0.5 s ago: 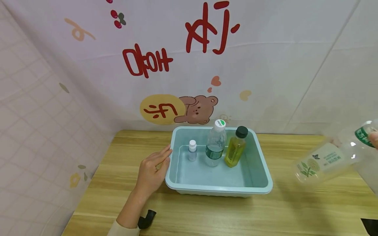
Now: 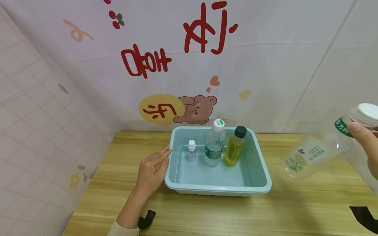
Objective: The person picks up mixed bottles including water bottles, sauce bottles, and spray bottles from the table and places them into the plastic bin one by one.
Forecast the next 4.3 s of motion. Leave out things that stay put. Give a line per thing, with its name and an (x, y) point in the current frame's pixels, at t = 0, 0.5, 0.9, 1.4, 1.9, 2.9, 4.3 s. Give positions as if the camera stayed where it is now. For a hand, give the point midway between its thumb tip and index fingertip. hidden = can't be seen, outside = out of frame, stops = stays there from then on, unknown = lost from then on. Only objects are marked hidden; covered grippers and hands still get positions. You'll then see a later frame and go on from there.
large clear tea bottle with green neck band and leaf label: hidden (314, 137) (295, 133) (260, 141) (222, 147) (194, 161) (193, 161)

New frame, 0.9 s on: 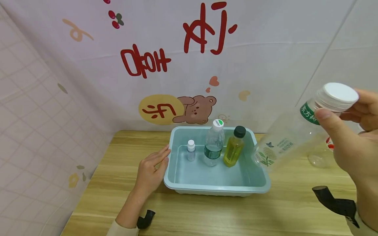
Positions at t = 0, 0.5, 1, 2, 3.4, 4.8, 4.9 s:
large clear tea bottle with green neck band and leaf label: (294, 133) (259, 141) (221, 147) (193, 161) stops
right hand: (330, 99) (285, 111) (236, 123) (195, 145) (196, 142) (234, 126) (240, 125)

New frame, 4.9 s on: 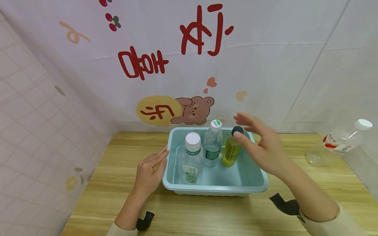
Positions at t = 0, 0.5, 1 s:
right hand: (237, 125) (262, 129) (280, 140)

